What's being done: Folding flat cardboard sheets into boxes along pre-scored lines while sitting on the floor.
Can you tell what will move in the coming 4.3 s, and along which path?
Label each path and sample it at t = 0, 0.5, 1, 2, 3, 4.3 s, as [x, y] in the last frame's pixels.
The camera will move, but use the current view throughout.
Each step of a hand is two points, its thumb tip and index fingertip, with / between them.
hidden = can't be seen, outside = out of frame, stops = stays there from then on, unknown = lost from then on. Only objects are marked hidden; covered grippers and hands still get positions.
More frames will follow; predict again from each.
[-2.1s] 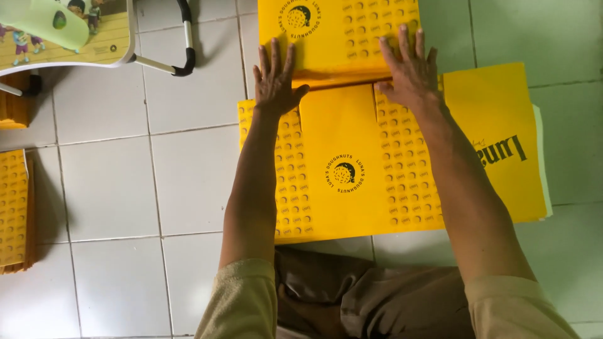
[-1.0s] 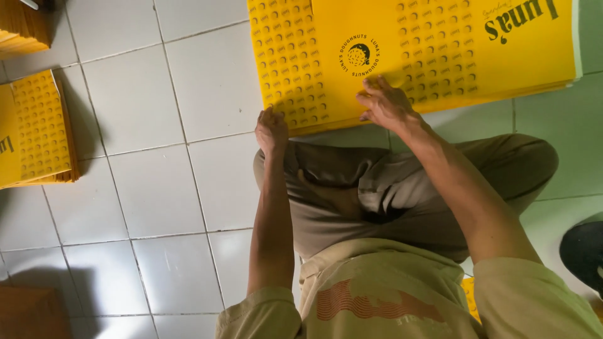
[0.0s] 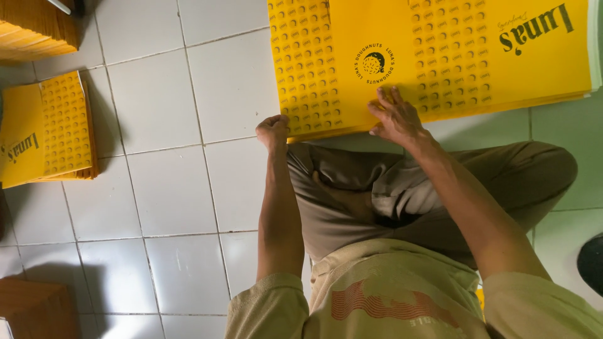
yellow Luna's cardboard box sheet with white underside: [424, 52] [424, 52] [424, 52] [415, 50] [412, 43] [394, 53]
left hand: [285, 120]/[280, 118] [280, 119]/[279, 119] [280, 116]/[270, 117] [277, 111]/[273, 110] [319, 126]/[310, 114] [332, 127]/[335, 115]
right hand: [372, 132]/[368, 106] [370, 138]/[368, 110] [370, 131]/[364, 105] [354, 116]/[349, 104] [321, 100]/[330, 108] outside

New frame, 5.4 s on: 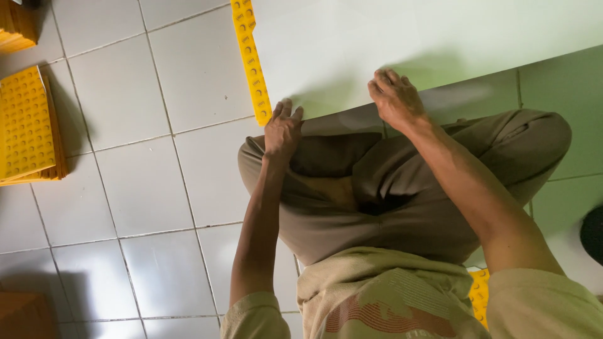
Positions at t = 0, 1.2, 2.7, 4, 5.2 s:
yellow Luna's cardboard box sheet with white underside: [415, 38] [410, 39] [406, 41] [403, 47] [407, 40]
left hand: [299, 119]/[302, 109] [298, 116]/[299, 115] [297, 115]/[281, 107] [289, 117]/[280, 109] [281, 119]/[272, 111]
right hand: [377, 95]/[371, 83] [342, 102]/[341, 100] [339, 99]/[344, 99] [351, 128]/[332, 106] [422, 114]/[415, 69]

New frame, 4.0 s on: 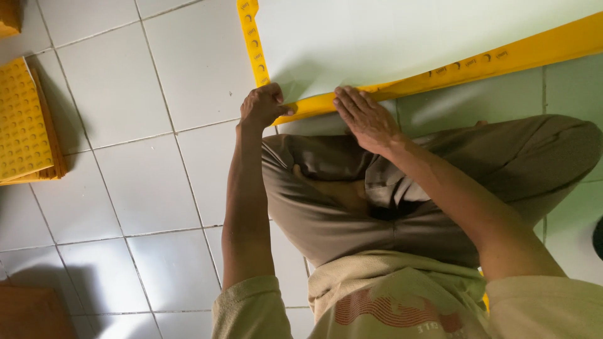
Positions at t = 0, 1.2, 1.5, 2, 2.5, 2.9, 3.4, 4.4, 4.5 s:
yellow Luna's cardboard box sheet with white underside: [410, 36] [416, 28] [416, 24] outside [416, 2] [418, 6] [421, 0] outside outside
left hand: [290, 112]/[281, 104] [282, 115]/[273, 106] [303, 107]/[310, 95] [342, 106]/[336, 72] [341, 105]/[327, 73] [374, 72]/[322, 79] [371, 70]/[318, 78] [385, 66]/[326, 82] [384, 67]/[326, 83]
right hand: [355, 123]/[335, 100] [430, 108]/[423, 60] [443, 102]/[453, 46] [348, 100]/[344, 66] [416, 96]/[412, 48] [457, 87]/[473, 26] [438, 109]/[435, 56] [420, 86]/[427, 40] [405, 81]/[395, 55]

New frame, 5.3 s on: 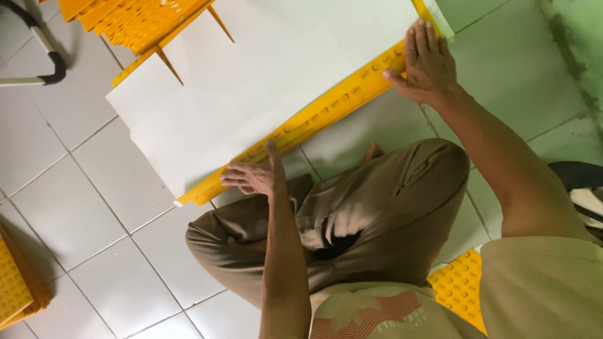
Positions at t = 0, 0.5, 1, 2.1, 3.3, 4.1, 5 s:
yellow Luna's cardboard box sheet with white underside: [266, 80] [261, 85] [268, 86] [269, 79] [264, 80] [263, 72] [277, 59]
left hand: [267, 138]/[226, 164] [266, 161]/[245, 151] [262, 175]/[249, 146] [270, 164]/[257, 139] [206, 171]/[171, 182] [299, 139]/[290, 119] [341, 106]/[334, 85]
right hand: [387, 68]/[412, 26] [300, 151]/[312, 104] [291, 169]/[271, 132] [308, 136]/[286, 115] [350, 89]/[377, 54] [389, 41]/[416, 35] [414, 25]/[423, 22]

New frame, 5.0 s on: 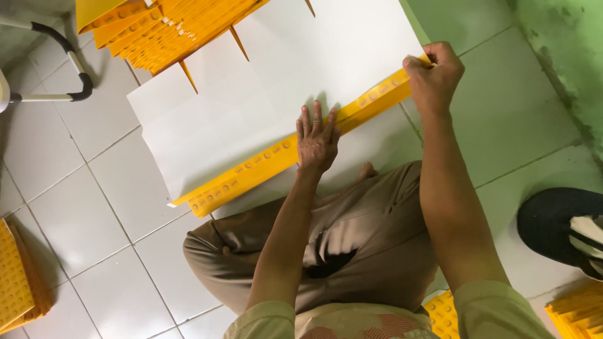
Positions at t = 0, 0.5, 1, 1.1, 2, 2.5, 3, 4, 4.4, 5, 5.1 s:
yellow Luna's cardboard box sheet with white underside: [281, 83] [250, 107] [245, 104] [245, 101] [242, 100] [238, 107] [237, 109] [237, 99] [239, 104] [259, 112] [255, 107]
left hand: [341, 129]/[335, 109] [307, 134]/[307, 112] [306, 140]/[297, 118] [305, 142]/[300, 120] [306, 130]/[298, 112] [309, 133]/[297, 115] [304, 134]/[298, 114] [302, 131]/[290, 110] [300, 138]/[291, 112] [252, 166]/[244, 171] [245, 162]/[242, 165]
right hand: [409, 59]/[417, 56] [297, 125]/[301, 129] [305, 138]/[300, 133] [307, 140]/[301, 134] [301, 48]/[306, 18] [345, 131]/[343, 103] [333, 160]/[349, 115] [289, 51]/[300, 15] [310, 129]/[321, 96] [298, 165]/[290, 135] [299, 167]/[289, 136]

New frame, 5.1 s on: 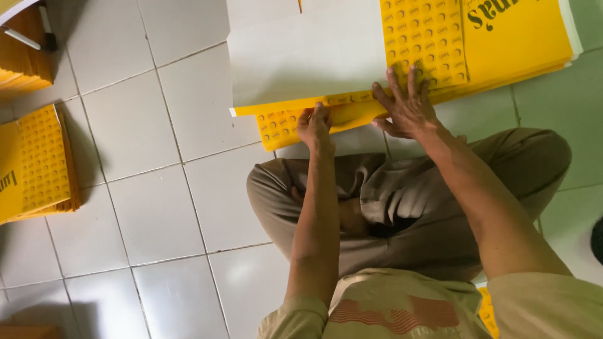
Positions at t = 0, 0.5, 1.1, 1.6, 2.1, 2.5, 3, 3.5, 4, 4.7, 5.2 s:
yellow Luna's cardboard box sheet with white underside: [349, 47] [341, 51] [375, 45] [377, 44] [375, 30] [378, 31] [374, 42] [373, 36] [378, 33] [383, 56] [382, 62]
left hand: [318, 105]/[312, 109] [307, 110]/[302, 111] [320, 116]/[326, 95] [322, 113]/[327, 97] [340, 94]/[322, 69] [328, 118]/[327, 93] [330, 117]/[325, 92] [326, 98]/[317, 74] [316, 23]/[293, 4] [322, 117]/[318, 90] [315, 118]/[318, 94]
right hand: [375, 120]/[375, 86] [379, 116]/[373, 87] [376, 123]/[384, 85] [376, 125]/[371, 87] [354, 111]/[364, 78] [353, 117]/[356, 76] [339, 127]/[342, 90] [337, 86]/[352, 51] [338, 78]/[353, 45] [340, 82]/[356, 47] [342, 86]/[353, 51]

